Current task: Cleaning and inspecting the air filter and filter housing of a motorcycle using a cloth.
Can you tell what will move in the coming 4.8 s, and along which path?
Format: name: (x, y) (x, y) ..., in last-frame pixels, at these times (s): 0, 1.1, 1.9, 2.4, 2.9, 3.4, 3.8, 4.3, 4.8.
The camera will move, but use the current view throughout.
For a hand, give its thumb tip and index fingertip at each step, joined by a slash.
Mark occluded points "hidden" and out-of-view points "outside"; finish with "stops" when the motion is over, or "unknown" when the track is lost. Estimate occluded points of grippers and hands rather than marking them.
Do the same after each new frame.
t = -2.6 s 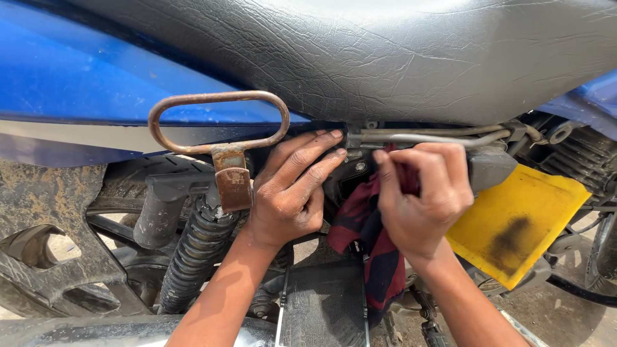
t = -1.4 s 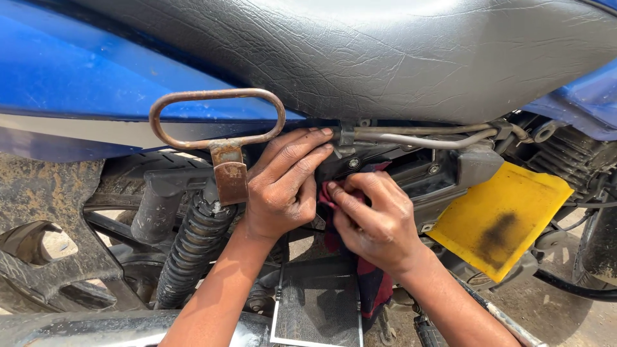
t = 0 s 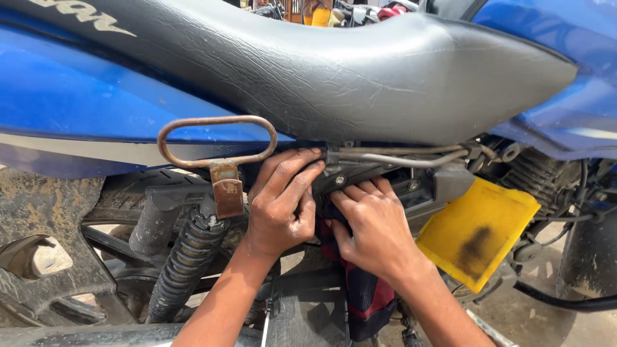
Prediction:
red and navy cloth: (362, 284) (361, 326) (383, 264) (391, 234) (391, 188) (456, 198) (456, 202) (384, 194) (453, 202)
left hand: (302, 186)/(319, 161) (300, 191)/(321, 164) (379, 235)/(372, 188) (393, 221)/(383, 175) (375, 211)/(367, 181) (366, 213)/(361, 177) (362, 222)/(365, 181) (364, 221)/(366, 183) (368, 214)/(370, 190)
right hand: (336, 227)/(332, 192) (343, 242)/(335, 196) (423, 270)/(400, 228) (379, 318)/(364, 274) (404, 248)/(394, 193) (396, 216)/(383, 182) (392, 218)/(386, 182) (399, 214)/(387, 191) (389, 213)/(381, 186)

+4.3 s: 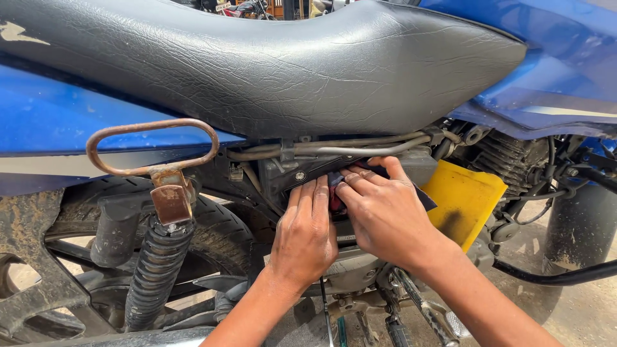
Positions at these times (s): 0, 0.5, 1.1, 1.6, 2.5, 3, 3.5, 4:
red and navy cloth: (339, 188) (408, 191) (329, 189) (342, 170) (418, 195) (349, 176) stops
left hand: (323, 217)/(321, 178) (321, 210)/(320, 186) (313, 214)/(313, 190) (347, 221)/(332, 174) (366, 247)/(337, 185) (349, 217)/(334, 188) (356, 194)/(337, 178) (345, 184)/(334, 180)
right hand: (356, 207)/(342, 185) (347, 206)/(337, 180) (346, 201)/(330, 189) (375, 207)/(346, 166) (348, 194)/(340, 174) (376, 219)/(354, 187) (389, 206)/(352, 169) (367, 181)/(361, 173)

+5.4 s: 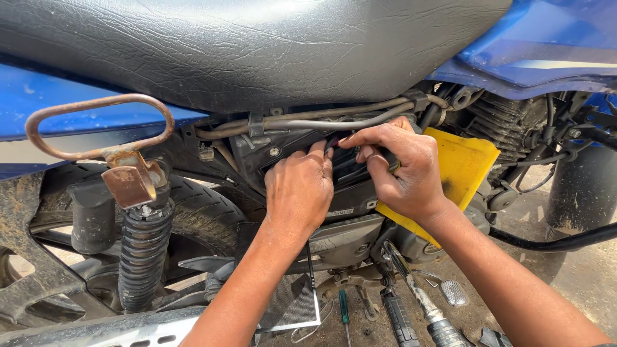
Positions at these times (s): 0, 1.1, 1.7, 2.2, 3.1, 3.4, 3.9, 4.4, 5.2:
red and navy cloth: hidden (333, 142) (448, 146) (346, 255) (347, 196) (320, 230) (318, 225) (311, 222) (290, 241)
left hand: (331, 154)/(321, 148) (244, 136)/(270, 142) (336, 205)/(343, 192) (319, 244)/(308, 244) (286, 193)/(274, 196) (279, 200)/(272, 201) (282, 212)/(281, 206) (261, 203)/(262, 200) (249, 190)/(237, 190)
right hand: (375, 154)/(350, 143) (392, 108)/(384, 106) (433, 144)/(411, 115) (383, 218)/(377, 203) (362, 152)/(379, 149) (306, 221)/(304, 196) (328, 168)/(317, 150) (320, 172)/(306, 154) (290, 212)/(265, 181)

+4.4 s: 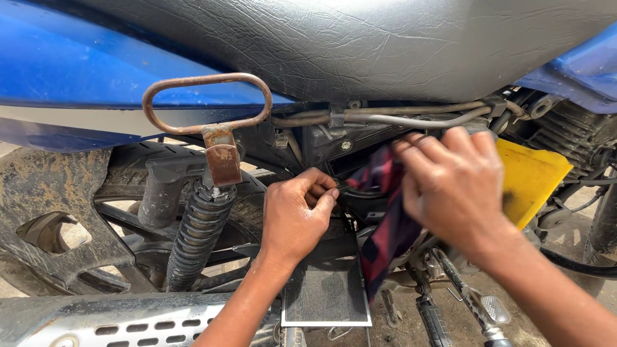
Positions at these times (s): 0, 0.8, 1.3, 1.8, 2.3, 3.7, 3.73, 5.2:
red and navy cloth: (386, 217) (366, 232) (369, 217) (382, 216) (378, 245) (397, 234) (395, 235) (418, 227)
left hand: (332, 192)/(333, 189) (322, 177)/(310, 176) (314, 185)/(312, 180) (324, 179)/(316, 185) (319, 180)/(315, 183) (323, 179)/(318, 185) (324, 179)/(318, 186) (333, 188)/(328, 194)
right hand: (401, 168)/(390, 148) (366, 204)/(347, 170) (354, 188)/(352, 163) (389, 176)/(383, 164) (348, 225)/(336, 187) (382, 183)/(387, 169) (376, 185)/(382, 171) (433, 178)/(430, 163)

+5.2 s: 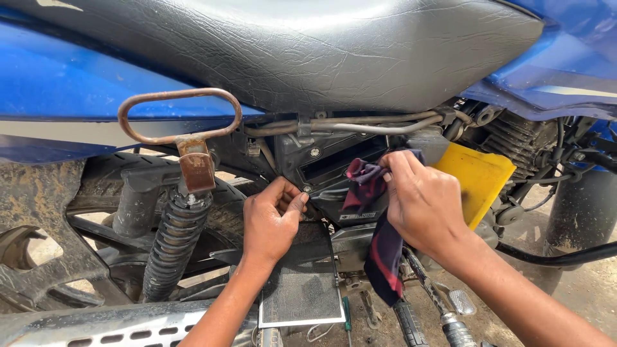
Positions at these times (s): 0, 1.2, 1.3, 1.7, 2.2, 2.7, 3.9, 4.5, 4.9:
red and navy cloth: (383, 227) (387, 218) (387, 215) (396, 213) (398, 218) (416, 195) (415, 189) (433, 194) (422, 196)
left hand: (305, 194)/(301, 200) (346, 196)/(343, 187) (359, 195)/(365, 176) (359, 178)/(368, 137) (358, 187)/(365, 146) (360, 189)/(361, 147) (364, 189)/(367, 163) (360, 187)/(367, 167) (358, 185)/(365, 161)
right hand: (393, 181)/(390, 167) (386, 168)/(381, 148) (389, 169)/(381, 150) (388, 152)/(388, 144) (390, 150)/(388, 132) (433, 125)/(432, 114) (402, 126)/(437, 125) (431, 129)/(432, 118) (424, 141)/(420, 124)

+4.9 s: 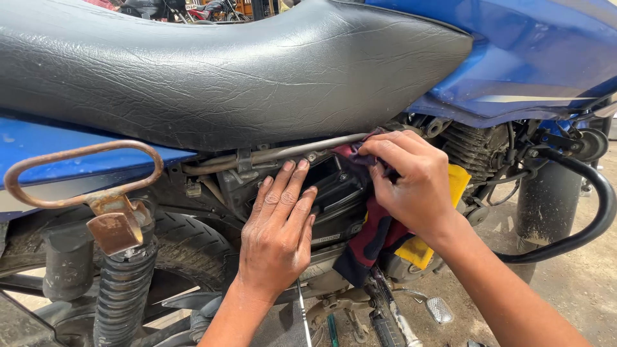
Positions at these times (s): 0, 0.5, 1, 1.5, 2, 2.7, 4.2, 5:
red and navy cloth: (374, 224) (323, 255) (292, 271) (307, 267) (286, 277) (275, 265) (299, 250) (320, 242)
left hand: (311, 215)/(315, 191) (243, 239)/(245, 223) (226, 226)/(230, 207) (228, 230)/(225, 208) (227, 219)/(224, 202) (223, 204)/(220, 187) (232, 194)/(221, 176) (240, 190)/(226, 179)
right hand: (371, 164)/(363, 149) (302, 200)/(288, 187) (275, 219)/(254, 204) (282, 180)/(275, 163) (257, 224)/(237, 209) (267, 210)/(234, 180) (286, 180)/(289, 179) (326, 160)/(336, 166)

